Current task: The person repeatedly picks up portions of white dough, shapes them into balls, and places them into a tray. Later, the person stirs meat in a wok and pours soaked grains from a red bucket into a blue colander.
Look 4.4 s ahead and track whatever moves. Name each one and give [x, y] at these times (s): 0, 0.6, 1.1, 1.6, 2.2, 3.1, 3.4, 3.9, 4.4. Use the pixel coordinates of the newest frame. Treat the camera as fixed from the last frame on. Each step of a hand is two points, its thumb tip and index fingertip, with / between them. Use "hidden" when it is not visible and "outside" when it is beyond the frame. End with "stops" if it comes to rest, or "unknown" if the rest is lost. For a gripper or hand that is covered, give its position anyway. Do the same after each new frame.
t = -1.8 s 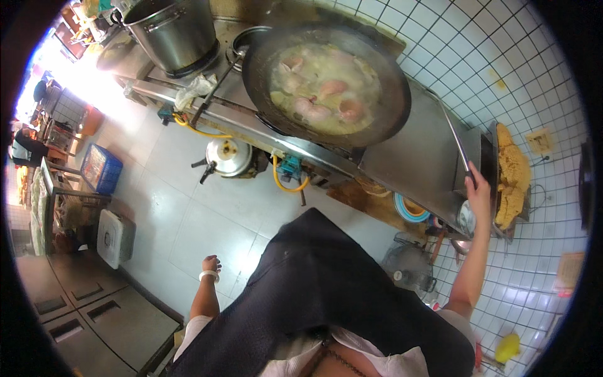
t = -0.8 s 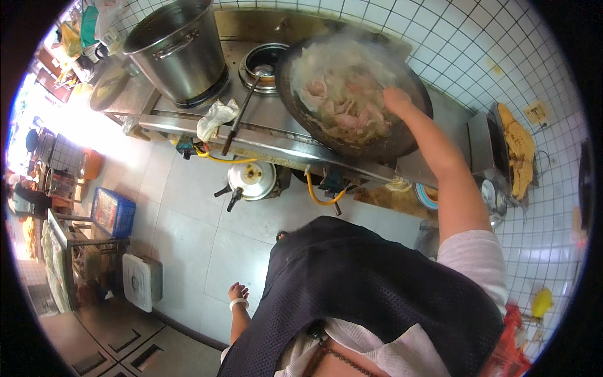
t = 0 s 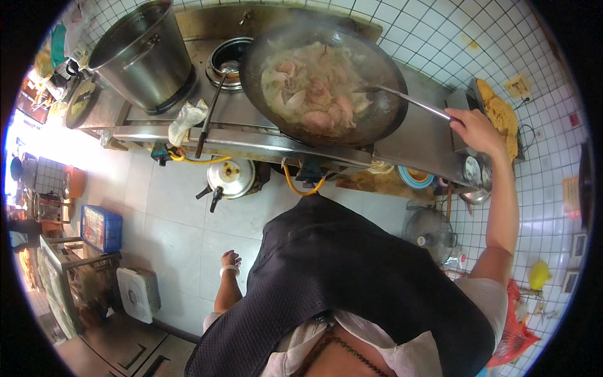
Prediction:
long metal spatula: [415, 101] [367, 82] [340, 88] [404, 103] [352, 106] [351, 99] [377, 108] [385, 104] [390, 101]
left hand: [233, 253]/[233, 250] [240, 280]/[239, 276] [246, 284]/[245, 281] [233, 257]/[232, 254] [237, 258]/[238, 255] [243, 269]/[243, 265] [246, 258]/[247, 256] [244, 259]/[246, 258] [260, 218]/[257, 220]
right hand: [451, 123]/[447, 114] [392, 99]/[390, 92] [357, 100]/[355, 93] [445, 122]/[438, 110] [371, 120]/[370, 114] [388, 113]/[383, 100] [408, 137]/[406, 120] [410, 137]/[411, 130] [377, 197]/[385, 183]

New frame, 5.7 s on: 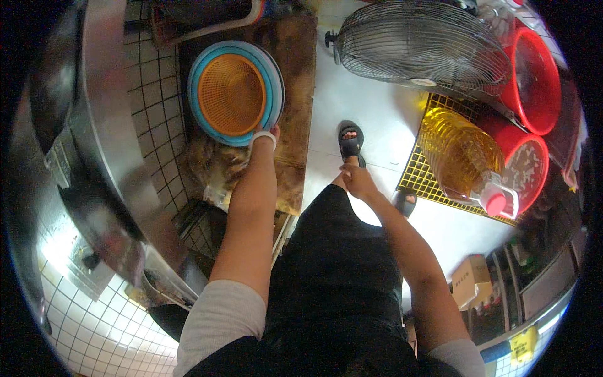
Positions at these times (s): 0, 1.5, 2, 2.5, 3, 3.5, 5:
large light blue colander: [239, 96] [314, 212] [359, 196] [500, 267] [476, 292] [491, 264] [505, 195]
nested orange and teal colanders: [232, 93] [294, 148] [225, 92] stops
cooking oil jug with red cap: [464, 158] [464, 158] [464, 158] [464, 158] [472, 167] [409, 162] [496, 165]
left hand: [258, 130]/[263, 128] [284, 226]/[283, 226] [306, 245]/[298, 237] [458, 267]/[468, 234] [475, 211]/[465, 198] [384, 190]/[374, 183] [516, 122]/[521, 102]
right hand: [346, 176]/[343, 169] [312, 124]/[318, 102] [348, 217]/[350, 183] [485, 301]/[487, 295] [456, 321]/[456, 321] [488, 305]/[489, 301] [487, 213]/[482, 210]

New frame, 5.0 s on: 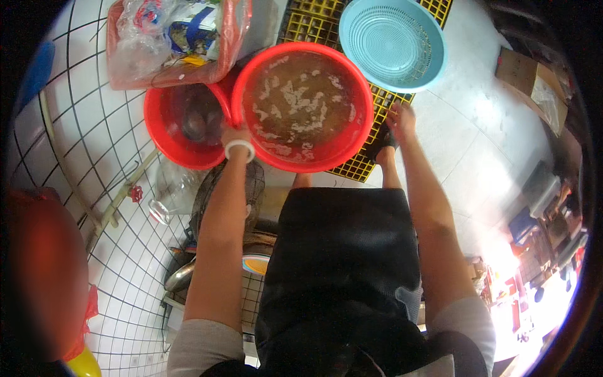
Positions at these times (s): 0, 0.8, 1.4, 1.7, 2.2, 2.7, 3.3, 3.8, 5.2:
red bucket of soaked grains: [301, 107] [308, 120] [309, 123] [314, 124] [336, 111] [348, 94] [359, 78] [371, 66] [362, 81]
left hand: [245, 126]/[223, 120] [325, 168]/[330, 167] [245, 135]/[242, 136] [251, 149]/[256, 150] [273, 148]/[286, 153] [288, 125]/[298, 138] [305, 101]/[314, 115] [329, 91]/[334, 99] [290, 127]/[298, 127]
right hand: [396, 104]/[395, 104] [357, 88]/[349, 67] [354, 167]/[358, 170] [354, 174]/[348, 172] [386, 153]/[377, 154] [393, 130]/[385, 133] [401, 109]/[394, 116] [396, 100]/[407, 85] [387, 126]/[380, 112]

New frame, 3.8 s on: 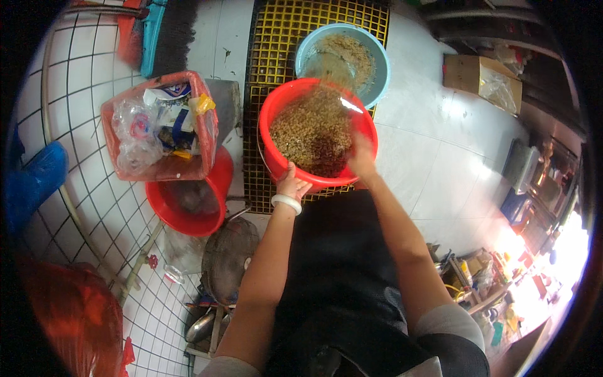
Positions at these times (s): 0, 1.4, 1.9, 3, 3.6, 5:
red bucket of soaked grains: [318, 135] [319, 143] [306, 130] [306, 110] [300, 101] [287, 106]
left hand: [290, 162]/[295, 167] [269, 188]/[276, 186] [261, 173]/[260, 171] [218, 143]/[227, 146] [208, 135]/[214, 131] [236, 124]/[229, 106]
right hand: [346, 153]/[353, 136] [338, 181]/[329, 172] [347, 129]/[335, 119] [344, 106]/[341, 99] [350, 88]/[347, 79] [339, 112]/[337, 96]

